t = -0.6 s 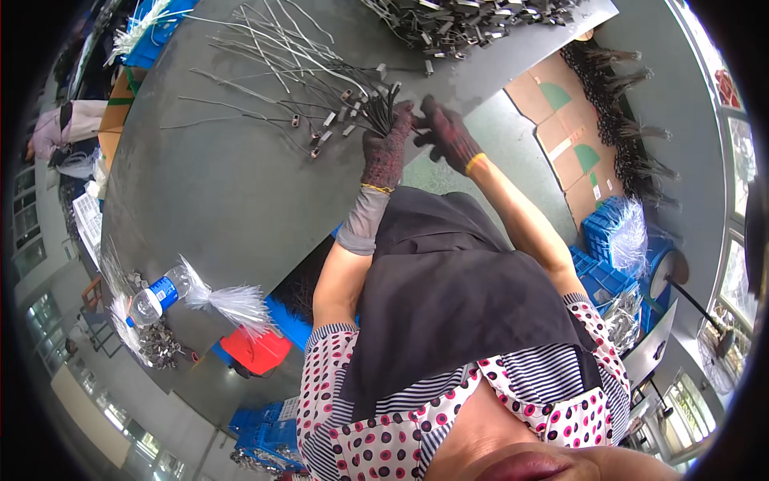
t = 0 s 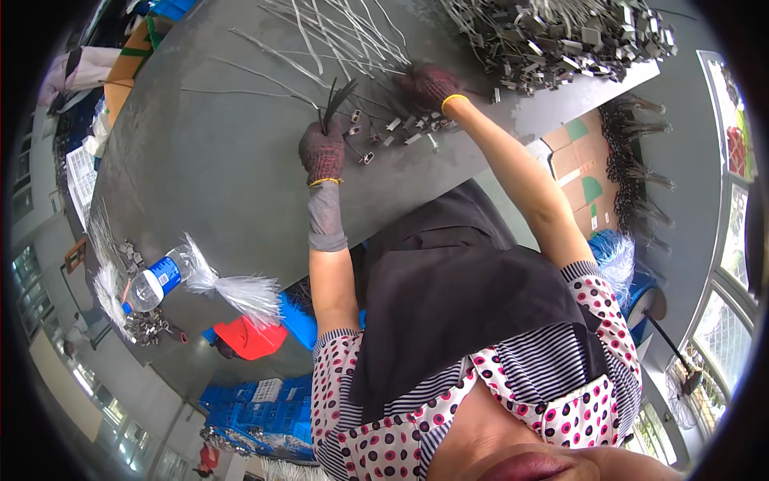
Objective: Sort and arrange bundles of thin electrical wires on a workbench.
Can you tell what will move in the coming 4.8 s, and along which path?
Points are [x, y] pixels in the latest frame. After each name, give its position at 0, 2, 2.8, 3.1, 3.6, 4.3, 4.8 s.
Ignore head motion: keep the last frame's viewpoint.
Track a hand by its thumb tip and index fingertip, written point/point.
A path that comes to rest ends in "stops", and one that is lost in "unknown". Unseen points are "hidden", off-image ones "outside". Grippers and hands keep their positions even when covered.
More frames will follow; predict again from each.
bunch of black sleeves: [332, 111] [278, 201] [459, 125] [403, 114] [339, 120] [378, 93] [369, 73]
bundle of sleeved wires with connectors: [358, 70] [219, 213] stops
single white wire with connector: hidden [502, 91] [506, 196] [489, 206] [441, 181] [362, 69] [376, 46]
left hand: [337, 120]/[329, 130] [307, 185]/[309, 174] [487, 130]/[491, 130] [429, 111]/[434, 111] [363, 112]/[371, 111] [408, 98]/[414, 97] [389, 75]/[397, 77]
right hand: [399, 77]/[413, 73] [499, 110]/[497, 110] [518, 253]/[516, 259] [506, 210]/[503, 216] [498, 199]/[497, 204] [454, 143]/[461, 156] [448, 124]/[440, 127]

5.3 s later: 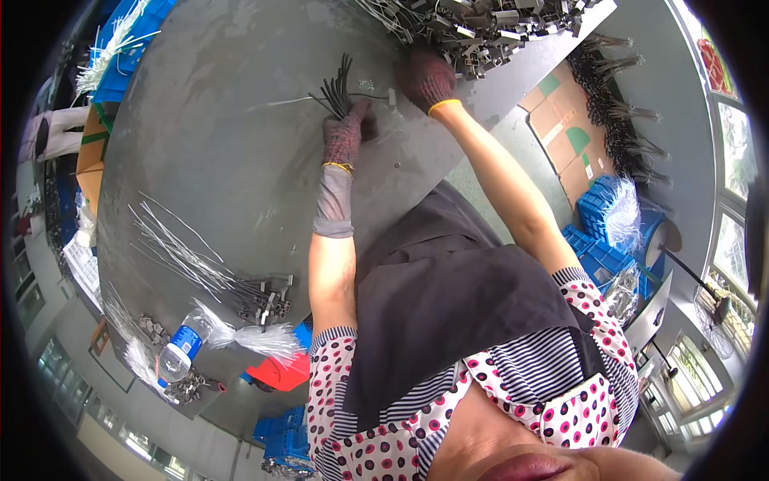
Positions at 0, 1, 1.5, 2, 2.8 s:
bunch of black sleeves: [336, 94] [365, 101] [361, 86] [351, 107] [342, 122]
single white wire with connector: hidden [418, 74] [452, 161] [441, 165] [418, 154]
left hand: [363, 101]/[366, 106] [397, 106]/[401, 103] [394, 85]/[403, 86] [382, 106]/[388, 102] [370, 122]/[376, 114]
right hand: [397, 62]/[411, 60] [463, 161]/[456, 148] [506, 256]/[501, 255] [501, 238]/[495, 238] [487, 218]/[485, 219]

